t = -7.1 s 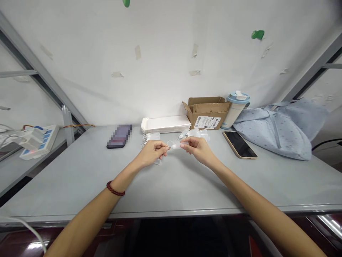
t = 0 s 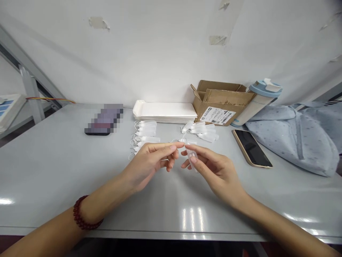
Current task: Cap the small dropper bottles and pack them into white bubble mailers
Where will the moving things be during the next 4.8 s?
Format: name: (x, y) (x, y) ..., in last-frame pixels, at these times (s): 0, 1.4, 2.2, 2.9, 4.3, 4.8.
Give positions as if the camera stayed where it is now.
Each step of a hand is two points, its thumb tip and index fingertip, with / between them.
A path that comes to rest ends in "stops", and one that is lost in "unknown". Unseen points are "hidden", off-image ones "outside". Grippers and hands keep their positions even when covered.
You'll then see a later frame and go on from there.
left hand: (178, 146)/(186, 150) (171, 140)/(179, 140) (173, 145)/(173, 154) (176, 151)/(178, 158) (177, 151)/(175, 159) (173, 147)/(170, 151)
right hand: (192, 161)/(184, 146) (191, 163)/(184, 143) (192, 160)/(181, 150) (191, 160)/(180, 153) (190, 158)/(179, 152) (188, 154)/(183, 147)

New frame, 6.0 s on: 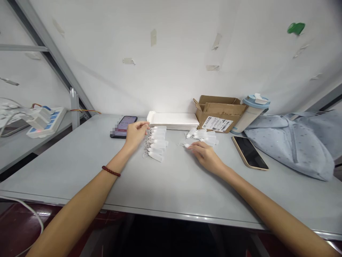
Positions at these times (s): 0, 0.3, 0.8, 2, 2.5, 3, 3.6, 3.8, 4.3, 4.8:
small translucent dropper bottle: (191, 146) (191, 145) (191, 147) (189, 151) (189, 154) (189, 151) (161, 124) (158, 124) (160, 128) (161, 128)
left hand: (148, 126)/(151, 125) (171, 139)/(173, 139) (178, 145)/(174, 153) (179, 144)/(175, 153) (182, 148)/(176, 158) (177, 140)/(179, 150) (157, 126)/(158, 132) (149, 124)/(152, 128) (151, 130)/(153, 129) (154, 129)/(156, 127)
right hand: (194, 150)/(187, 149) (194, 151)/(187, 149) (193, 152)/(187, 150) (192, 157)/(183, 155) (194, 160)/(182, 160) (196, 158)/(183, 158) (197, 148)/(191, 144) (202, 144)/(198, 140) (205, 145)/(201, 140) (202, 147)/(201, 143)

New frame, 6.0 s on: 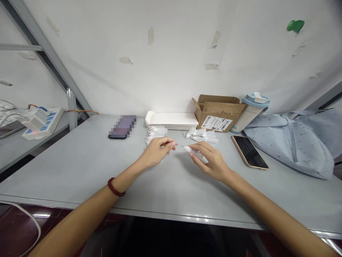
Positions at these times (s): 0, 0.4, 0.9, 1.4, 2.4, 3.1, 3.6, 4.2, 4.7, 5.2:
small translucent dropper bottle: (192, 151) (191, 153) (191, 153) (192, 156) (189, 157) (189, 156) (189, 154) (188, 156) (159, 132) (159, 131)
left hand: (176, 143)/(177, 149) (179, 149)/(178, 152) (179, 148)/(178, 150) (179, 149)/(178, 152) (181, 153)/(180, 157) (181, 152)/(179, 155) (180, 150)/(179, 154) (179, 151)/(177, 155) (151, 132)/(149, 136) (146, 129)/(147, 129)
right hand: (193, 155)/(188, 149) (191, 158)/(186, 152) (192, 159)/(186, 152) (191, 159)/(186, 154) (188, 161)/(184, 157) (189, 160)/(183, 154) (189, 159)/(184, 153) (188, 161)/(183, 153) (195, 148)/(192, 137) (195, 140)/(190, 132)

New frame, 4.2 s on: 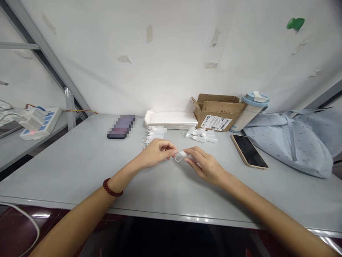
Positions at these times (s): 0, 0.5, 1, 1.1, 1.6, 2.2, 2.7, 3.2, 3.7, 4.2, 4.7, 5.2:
small translucent dropper bottle: (188, 156) (158, 131) (158, 130) (158, 130) (159, 129) hidden hidden hidden hidden hidden hidden hidden
small translucent dropper bottle: hidden hidden hidden hidden (192, 136) (192, 139) (193, 146) (191, 151) (191, 152) (188, 154) stops
left hand: (179, 151)/(176, 155) (150, 131)/(148, 135) (145, 128)/(146, 128) (145, 128)/(146, 127) (149, 131)/(151, 128) (162, 137)/(164, 135) (179, 152)/(180, 154) (179, 149)/(178, 155) (179, 151)/(178, 157) (180, 155)/(178, 161) (181, 156)/(177, 164) (180, 152)/(179, 161)
right hand: (188, 160)/(182, 153) (195, 148)/(192, 136) (194, 139)/(189, 131) (194, 137)/(187, 131) (192, 136)/(189, 134) (188, 141)/(187, 138) (191, 145)/(192, 153) (189, 148)/(194, 159) (188, 150)/(191, 159) (185, 154)/(185, 160) (184, 155)/(184, 162) (185, 153)/(189, 163)

